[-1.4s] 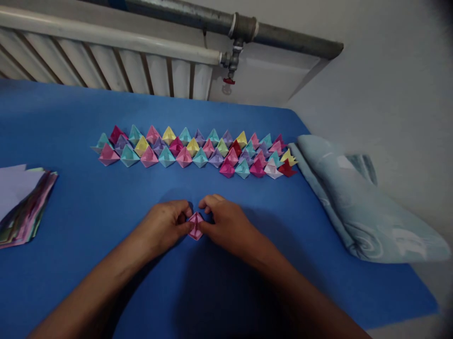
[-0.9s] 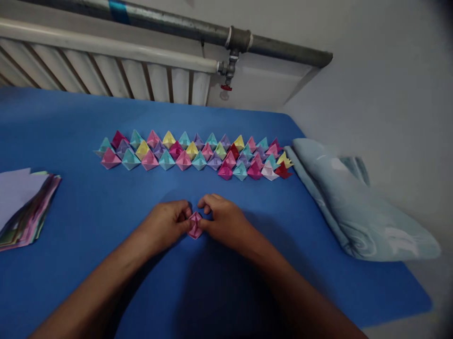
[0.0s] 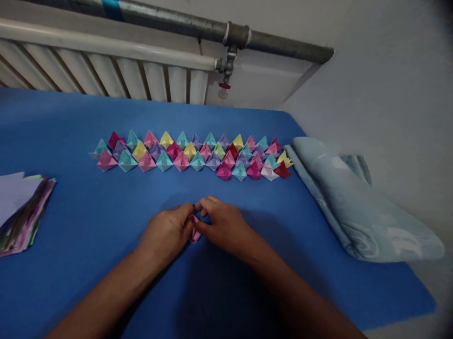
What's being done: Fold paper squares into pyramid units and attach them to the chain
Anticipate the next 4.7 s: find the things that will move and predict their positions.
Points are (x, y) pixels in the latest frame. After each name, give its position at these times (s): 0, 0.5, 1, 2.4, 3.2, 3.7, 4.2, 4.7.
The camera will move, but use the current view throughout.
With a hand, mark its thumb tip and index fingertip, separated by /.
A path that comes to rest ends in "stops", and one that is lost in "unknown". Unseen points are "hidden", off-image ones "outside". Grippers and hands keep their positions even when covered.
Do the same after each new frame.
left hand: (192, 218)/(191, 226) (190, 224)/(187, 230) (189, 222)/(186, 230) (178, 205)/(176, 208) (184, 221)/(180, 221) (188, 219)/(181, 220) (180, 221)/(181, 221) (176, 211)/(173, 214)
right hand: (197, 220)/(196, 216) (197, 220)/(196, 215) (199, 215)/(199, 221) (217, 199)/(215, 202) (201, 224)/(203, 215) (198, 221)/(199, 215) (205, 233)/(203, 239) (193, 240)/(188, 245)

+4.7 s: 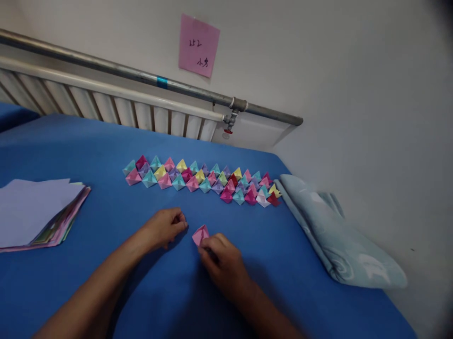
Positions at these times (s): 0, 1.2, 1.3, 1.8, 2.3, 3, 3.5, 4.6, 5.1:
pink folded paper pyramid: (201, 236) (215, 194) stops
right hand: (202, 249)/(199, 253) (218, 198)/(214, 200) (218, 198)/(214, 199) (218, 199)/(213, 200) (219, 199)/(215, 197) (238, 198)/(237, 196) (235, 199)/(230, 198) (216, 204)/(215, 197) (217, 201)/(212, 198)

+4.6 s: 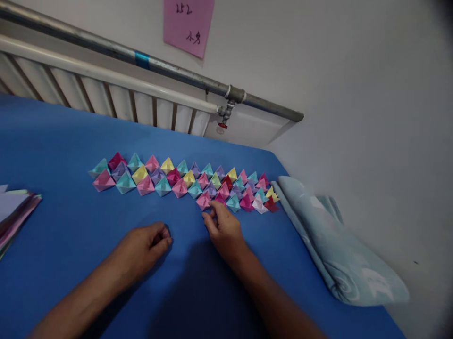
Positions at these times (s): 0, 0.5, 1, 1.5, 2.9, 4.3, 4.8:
right hand: (206, 214)/(204, 205) (207, 210)/(201, 206) (206, 210)/(201, 206) (204, 208)/(201, 203) (211, 215)/(206, 219) (222, 216)/(219, 215) (216, 220)/(217, 227)

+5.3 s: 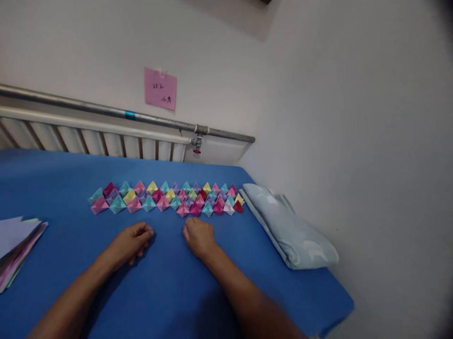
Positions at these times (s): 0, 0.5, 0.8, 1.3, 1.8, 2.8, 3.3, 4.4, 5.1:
lavender paper square: (11, 234) (11, 234) (11, 234) (11, 234) (11, 234) (11, 234) (10, 230) (15, 225) (86, 254)
left hand: (158, 233)/(152, 237) (138, 262)/(138, 264) (115, 290)/(121, 289) (91, 333)/(100, 320) outside outside outside outside outside
right hand: (187, 226)/(187, 227) (187, 252)/(186, 258) (183, 272)/(188, 279) (190, 275)/(190, 284) (191, 275)/(190, 284) (184, 285)/(191, 292) (182, 284)/(189, 289) (181, 286)/(189, 291) (182, 288)/(188, 293)

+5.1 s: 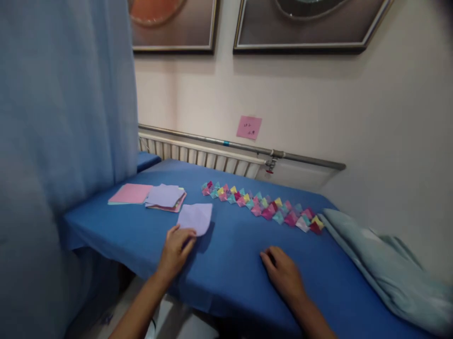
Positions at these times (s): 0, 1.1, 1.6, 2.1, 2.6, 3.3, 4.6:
lavender paper square: (195, 218) (246, 289) (245, 276) (244, 276) (246, 275) (251, 277) (252, 274)
left hand: (192, 238)/(194, 237) (217, 292)/(229, 287) (227, 270)/(219, 278) (229, 270)/(220, 281) (231, 269)/(219, 274) (252, 309)/(259, 295) (254, 294)/(256, 293)
right hand: (262, 250)/(264, 259) (279, 317)/(265, 303) (269, 286)/(270, 264) (267, 290)/(262, 286) (270, 292)/(264, 289) (271, 301)/(263, 296) (280, 288)/(274, 292)

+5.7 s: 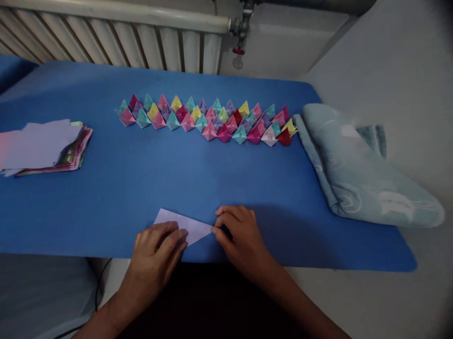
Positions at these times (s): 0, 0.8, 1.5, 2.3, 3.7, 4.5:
lavender paper square: (182, 229) (180, 226) (198, 252) (200, 235) (197, 224) (197, 224)
left hand: (180, 241)/(186, 232) (191, 258)/(190, 246) (175, 241)/(176, 237) (191, 257)/(197, 238) (189, 237)/(189, 240) (183, 236)/(186, 232)
right hand: (217, 225)/(216, 230) (209, 247)/(197, 235) (195, 227)/(179, 204) (221, 261)/(210, 246) (224, 232)/(226, 238) (226, 233)/(227, 235)

